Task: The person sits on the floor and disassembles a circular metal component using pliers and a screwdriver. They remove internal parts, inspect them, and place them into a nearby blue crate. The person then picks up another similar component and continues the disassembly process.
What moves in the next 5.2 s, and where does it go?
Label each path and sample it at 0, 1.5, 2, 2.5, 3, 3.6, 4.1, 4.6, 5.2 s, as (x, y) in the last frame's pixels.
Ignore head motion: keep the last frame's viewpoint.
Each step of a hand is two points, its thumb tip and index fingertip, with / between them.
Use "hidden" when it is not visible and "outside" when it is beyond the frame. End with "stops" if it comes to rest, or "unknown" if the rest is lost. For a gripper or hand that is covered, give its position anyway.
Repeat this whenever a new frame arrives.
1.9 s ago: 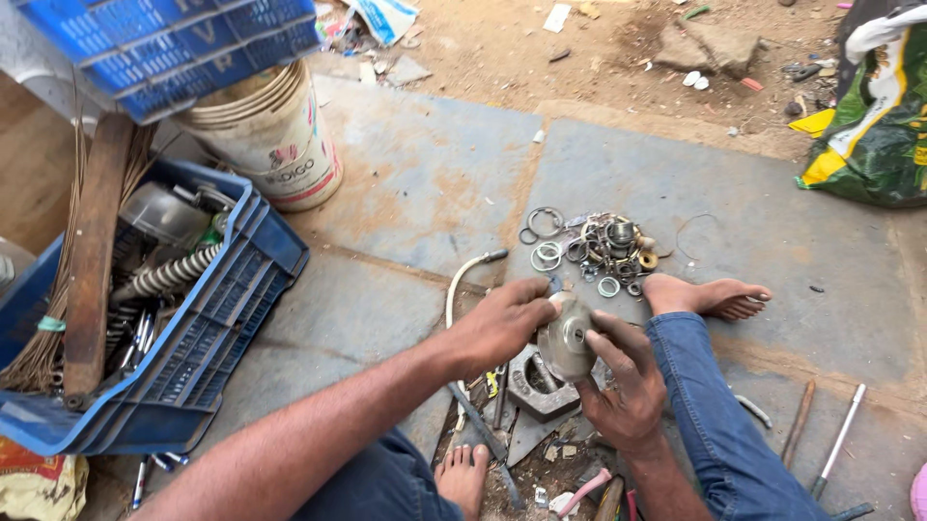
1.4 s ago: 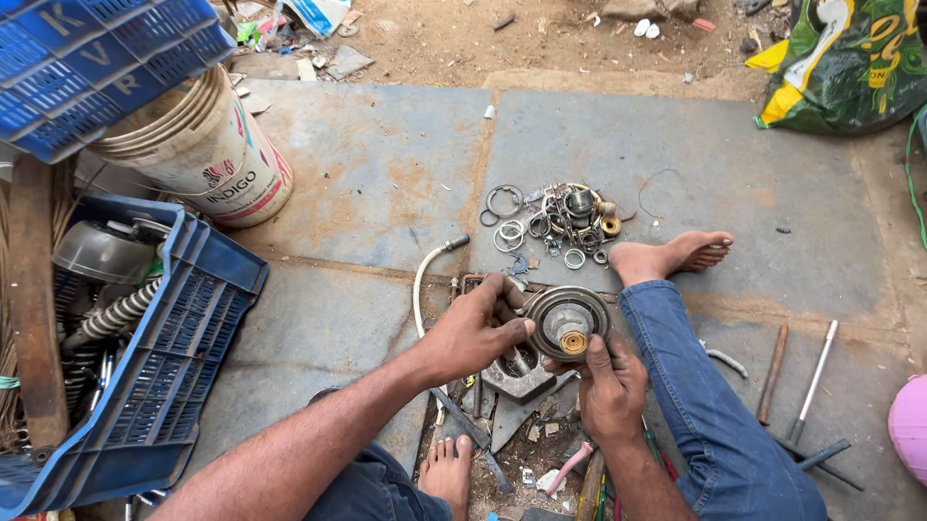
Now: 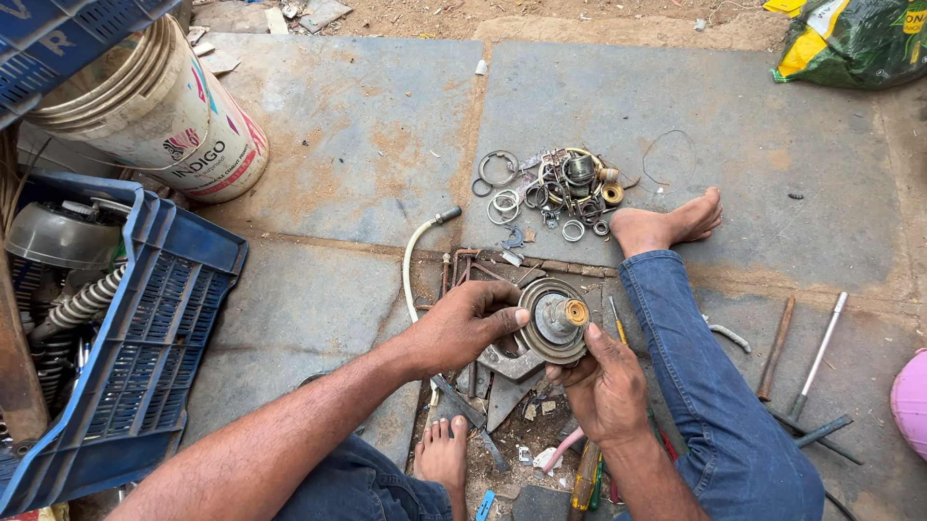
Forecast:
round metal disc component with brass-tipped hub: (556, 320) (565, 325) (582, 329) (581, 328) (567, 328) (535, 323) (521, 337) (541, 314) (595, 321)
left hand: (530, 316)/(531, 318) (541, 365)/(548, 302) (543, 365)/(557, 302) (541, 367)/(557, 300) (549, 392)/(559, 284) (528, 347)/(539, 279) (499, 340)/(533, 296) (499, 301)/(509, 259) (506, 284)/(513, 257)
right hand: (600, 326)/(562, 326) (581, 347)/(584, 308) (595, 342)/(578, 314) (597, 339)/(576, 312) (589, 337)/(564, 315) (570, 342)/(561, 328) (561, 331)/(552, 344) (571, 325)/(553, 330) (602, 333)/(584, 341)

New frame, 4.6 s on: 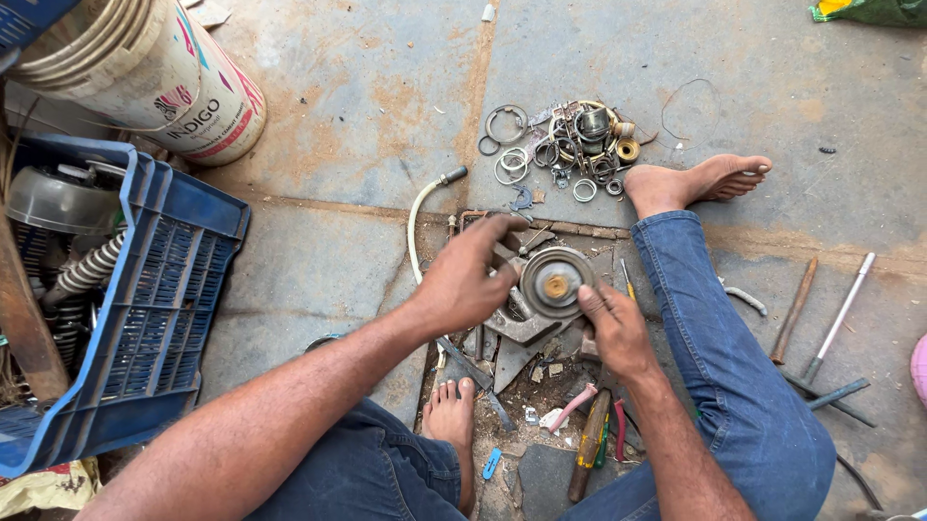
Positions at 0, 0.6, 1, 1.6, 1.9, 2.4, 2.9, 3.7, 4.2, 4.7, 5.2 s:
round metal disc component with brass-tipped hub: (556, 282) (612, 288) (587, 300) (581, 299) (573, 308) (571, 310) (587, 289) (567, 301) (569, 294) (568, 285) (582, 291)
left hand: (512, 270)/(523, 226) (519, 252)/(527, 223) (517, 251)/(524, 227) (517, 242)/(522, 222) (517, 243)/(520, 223) (516, 240)/(520, 221) (512, 242)/(517, 222) (555, 370)/(576, 250) (566, 280)/(595, 267) (544, 238)/(609, 277) (562, 238)/(623, 276)
right hand: (587, 293)/(568, 298) (619, 300)/(600, 308) (602, 302)/(594, 310) (598, 293)/(601, 296) (597, 302)/(591, 306) (591, 304)/(592, 305) (611, 302)/(604, 314) (601, 292)/(590, 303) (653, 317)/(623, 320) (648, 345)/(631, 341) (546, 362)/(648, 300)

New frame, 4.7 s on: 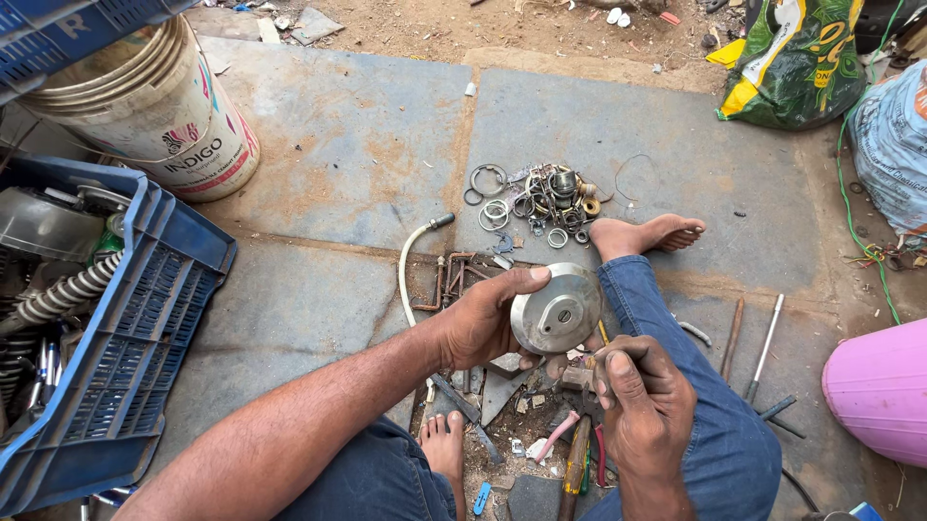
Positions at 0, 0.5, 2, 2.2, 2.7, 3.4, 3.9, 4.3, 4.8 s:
round metal disc component with brass-tipped hub: (556, 308) (566, 314) (584, 318) (584, 318) (601, 310) (586, 318) stops
left hand: (540, 267)/(586, 304) (553, 269)/(596, 304) (593, 352)/(540, 333) (591, 352)/(540, 334) (585, 362)/(555, 317) (572, 375)/(571, 268) (573, 384)/(566, 285) (565, 386)/(574, 270) (567, 368)/(584, 266)
right hand: (620, 358)/(605, 357) (541, 372)/(624, 313) (641, 340)/(598, 326) (638, 340)/(598, 325) (655, 328)/(612, 304) (633, 328)/(597, 308) (627, 343)/(588, 324) (619, 348)/(586, 330) (607, 344)/(587, 325)

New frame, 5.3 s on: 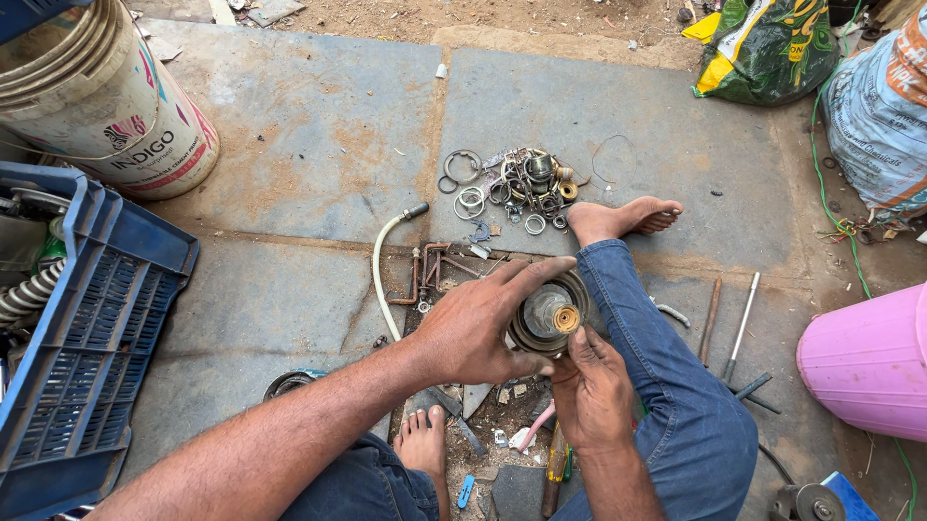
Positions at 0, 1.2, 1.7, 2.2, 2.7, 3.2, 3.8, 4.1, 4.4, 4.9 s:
round metal disc component with brass-tipped hub: (549, 310) (531, 318) (530, 310) (505, 309) (479, 272) (493, 246) (494, 252) (493, 259) (479, 255) (471, 244)
left hand: (544, 372)/(564, 259) (524, 280)/(535, 297) (525, 271)/(552, 300) (512, 348)/(513, 283) (490, 311)/(490, 257) (509, 293)/(497, 223) (510, 300)/(504, 232) (517, 295)/(503, 235) (506, 284)/(489, 232) (495, 267)/(478, 224)
right hand: (583, 330)/(556, 312) (567, 344)/(566, 320) (585, 348)/(582, 328) (752, 393)/(766, 379) (636, 426)/(646, 415) (825, 373)/(829, 367) (600, 406)/(597, 409) (566, 434)/(563, 439) (559, 444)/(562, 455) (558, 444)/(572, 447)

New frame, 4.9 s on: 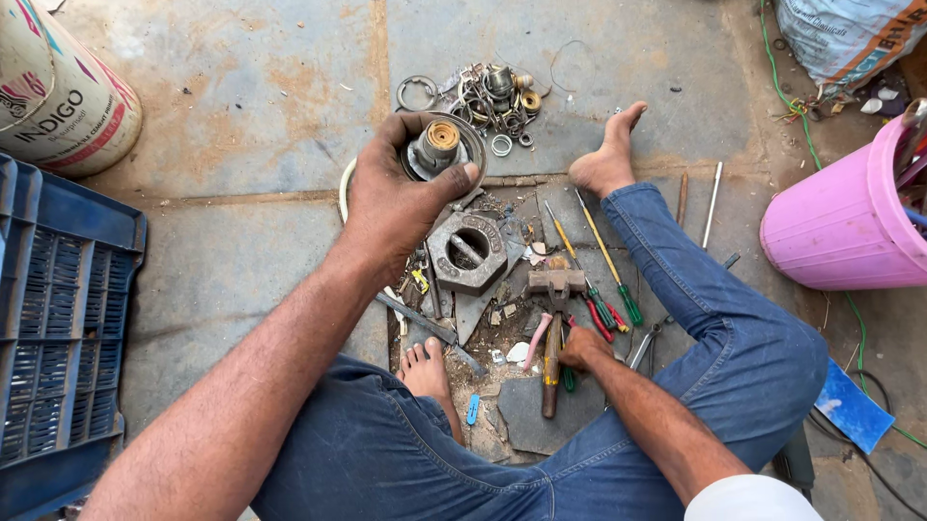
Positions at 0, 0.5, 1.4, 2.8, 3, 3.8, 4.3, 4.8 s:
round metal disc component with brass-tipped hub: (442, 155) (465, 189) (490, 238) (485, 234) (480, 229) (460, 233) (453, 242) (437, 231)
short screwdriver with green handle and yellow sleeve: (566, 359) (577, 330) (593, 252) (648, 248) (691, 244) (781, 227) (731, 239) (712, 246)
left hand: (472, 176)/(446, 132) (486, 201)/(466, 156) (504, 271)/(507, 223) (517, 286)/(501, 225) (501, 270)/(490, 215) (468, 263)/(486, 196) (452, 269)/(456, 224) (432, 245)/(445, 198)
right hand: (560, 358)/(573, 359) (578, 337)/(580, 332) (561, 301)/(540, 254) (555, 302)/(538, 268) (560, 309)/(545, 266) (560, 317)/(536, 271) (561, 326)/(523, 276) (518, 311)/(510, 273)

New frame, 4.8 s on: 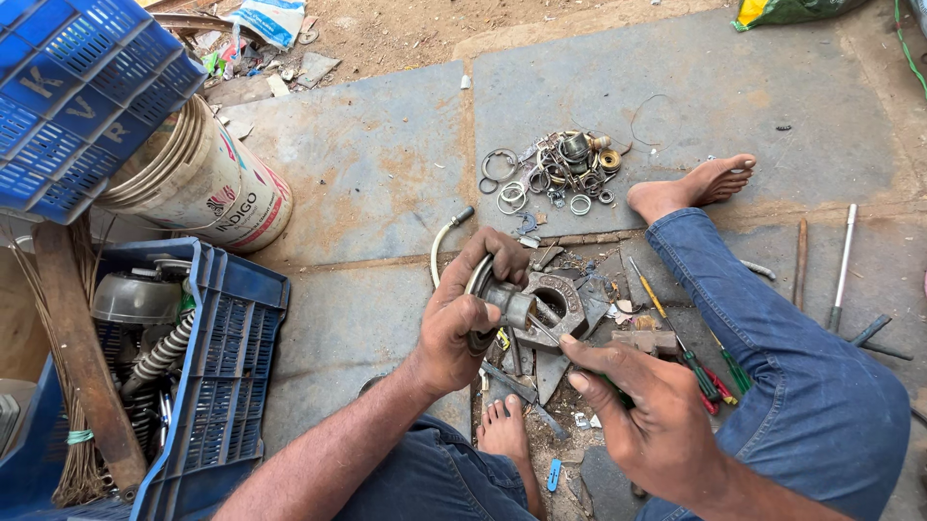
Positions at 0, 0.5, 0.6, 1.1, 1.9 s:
round metal disc component with brass-tipped hub: (495, 302) (480, 294) (478, 291) (479, 300) (463, 298)
short screwdriver with green handle and yellow sleeve: (591, 365) (553, 343) (548, 335) (572, 346) (533, 339)
left hand: (488, 316)/(506, 273) (460, 292)/(474, 255) (457, 285)/(471, 253) (469, 314)/(488, 270) (445, 307)/(453, 259)
right hand: (574, 381)/(566, 343) (549, 358)/(541, 324) (544, 354)/(536, 320) (578, 370)/(554, 329) (535, 352)/(523, 317)

